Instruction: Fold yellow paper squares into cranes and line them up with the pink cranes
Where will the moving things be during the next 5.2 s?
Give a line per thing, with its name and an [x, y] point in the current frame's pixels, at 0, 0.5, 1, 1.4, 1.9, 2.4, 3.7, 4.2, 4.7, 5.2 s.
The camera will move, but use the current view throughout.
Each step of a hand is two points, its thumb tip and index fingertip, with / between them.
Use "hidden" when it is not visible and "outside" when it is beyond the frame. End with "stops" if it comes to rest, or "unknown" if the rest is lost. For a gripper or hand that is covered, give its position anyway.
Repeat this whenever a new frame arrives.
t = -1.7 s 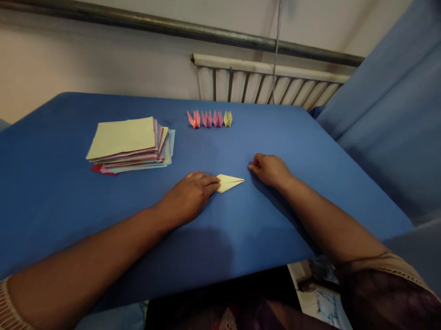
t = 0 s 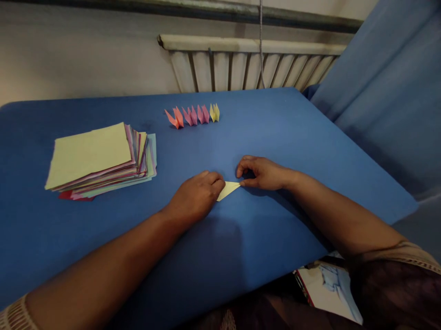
left hand: [219, 190]/[221, 191] [220, 189]/[221, 192] [220, 189]/[222, 192] [221, 189]/[221, 192] [220, 189]/[221, 191] [219, 189]/[221, 191] [227, 188]/[227, 185] [230, 188]/[228, 184] [227, 187]/[227, 188] [227, 187]/[226, 189]
right hand: [242, 184]/[239, 180] [241, 184]/[239, 179] [231, 178]/[233, 168] [231, 179]/[233, 164] [235, 182]/[233, 161] [235, 181]/[234, 158] [236, 178]/[232, 159] [236, 176]/[231, 159] [235, 177]/[230, 159] [233, 180]/[230, 159]

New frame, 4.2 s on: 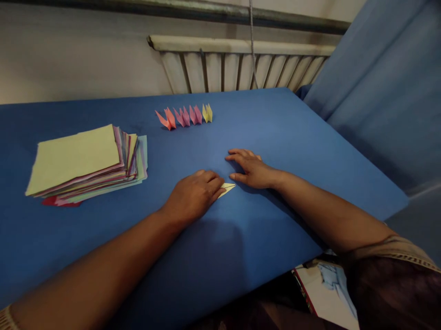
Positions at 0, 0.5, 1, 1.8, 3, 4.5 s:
partly folded yellow origami paper: [224, 189] [224, 190] [224, 191] [223, 191] [210, 195] [214, 193]
left hand: [224, 190]/[222, 186] [220, 189]/[221, 189] [221, 189]/[220, 190] [221, 193]/[223, 191] [204, 206]/[208, 198] [200, 208]/[212, 202]
right hand: [230, 177]/[225, 160] [229, 178]/[224, 160] [227, 181]/[224, 160] [237, 182]/[227, 159] [219, 211]/[212, 198] [235, 204]/[225, 202]

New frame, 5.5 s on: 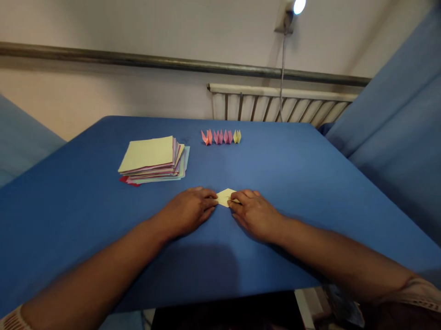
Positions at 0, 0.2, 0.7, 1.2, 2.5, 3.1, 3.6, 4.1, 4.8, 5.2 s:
partly folded yellow origami paper: [225, 197] [225, 197] [227, 198] [227, 198] [231, 199] [231, 197] [229, 198] [232, 199] [229, 198] [225, 181]
left hand: [214, 207]/[219, 207] [209, 196]/[209, 198] [225, 194]/[227, 194] [225, 197]/[231, 195] [229, 200]/[230, 199] [227, 193]/[228, 194] [221, 194]/[223, 195] [226, 197]/[226, 198] [226, 197]/[227, 194] [220, 186]/[220, 186]
right hand: [234, 213]/[228, 206] [234, 214]/[227, 205] [235, 215]/[228, 205] [237, 214]/[228, 204] [235, 199]/[233, 201] [238, 193]/[236, 196] [236, 194]/[235, 198] [235, 192]/[236, 188] [233, 197]/[229, 189] [230, 184]/[227, 186]

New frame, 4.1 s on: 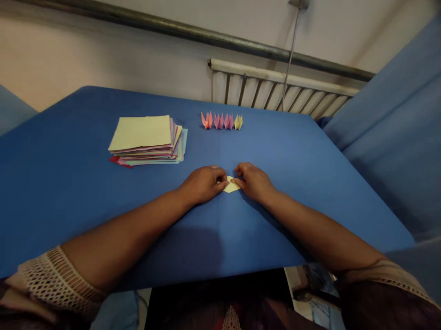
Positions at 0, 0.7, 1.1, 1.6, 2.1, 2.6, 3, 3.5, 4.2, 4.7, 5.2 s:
partly folded yellow origami paper: [231, 185] [228, 184] [225, 167] [223, 178] stops
left hand: [225, 183]/[226, 184] [225, 183]/[226, 180] [220, 171]/[220, 172] [219, 185]/[220, 183] [217, 180]/[218, 181] [213, 183]/[219, 184] [213, 183]/[219, 184] [221, 175]/[221, 169] [219, 177]/[220, 178] [219, 183]/[224, 181] [219, 182]/[222, 183]
right hand: [234, 179]/[235, 175] [232, 184]/[229, 176] [231, 170]/[227, 172] [226, 184]/[228, 185] [232, 181]/[233, 181] [233, 190]/[228, 193] [234, 184]/[236, 184] [229, 192]/[222, 187] [227, 197]/[222, 186] [228, 194]/[221, 186] [229, 182]/[225, 182]

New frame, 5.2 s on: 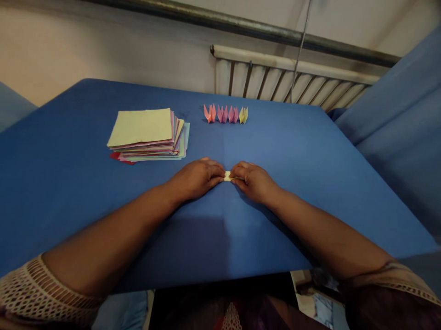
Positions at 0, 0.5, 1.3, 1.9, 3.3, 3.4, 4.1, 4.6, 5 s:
partly folded yellow origami paper: [227, 176] [228, 176] [228, 176] [228, 176] [226, 177] [226, 177] [223, 178] [230, 175] [233, 166]
left hand: [223, 180]/[226, 181] [223, 180]/[225, 180] [225, 178]/[225, 180] [223, 173]/[223, 175] [219, 175]/[221, 164] [218, 175]/[219, 161] [228, 171]/[221, 172] [234, 173]/[226, 166] [234, 173]/[224, 166]
right hand: [234, 180]/[229, 179] [234, 180]/[229, 180] [234, 176]/[231, 179] [233, 173]/[232, 175] [232, 174]/[230, 173] [232, 175]/[230, 174] [227, 177]/[231, 178] [227, 171]/[235, 173] [233, 166]/[236, 169]

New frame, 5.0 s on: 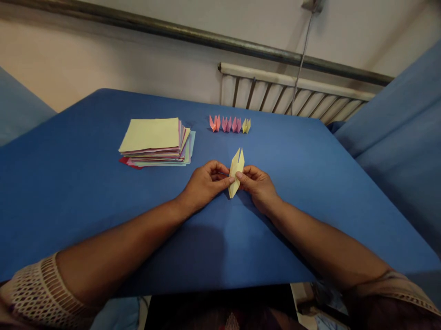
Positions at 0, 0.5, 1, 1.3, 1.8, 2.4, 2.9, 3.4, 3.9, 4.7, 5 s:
partly folded yellow origami paper: [236, 173] [231, 178] [232, 187] stops
left hand: [237, 180]/[228, 173] [233, 176]/[225, 171] [229, 186]/[228, 187] [227, 186]/[226, 183] [229, 201]/[231, 179] [230, 220]/[230, 188] [227, 201]/[233, 177] [227, 196]/[230, 190] [227, 188]/[227, 189] [228, 183]/[228, 182] [229, 186]/[231, 185]
right hand: [236, 174]/[239, 177] [234, 175]/[236, 182] [234, 185]/[237, 180] [234, 185]/[231, 183] [233, 196]/[228, 183] [234, 195]/[227, 183] [235, 196]/[228, 185] [239, 196]/[232, 186] [238, 190]/[234, 186] [235, 187]/[230, 182] [236, 187]/[231, 177]

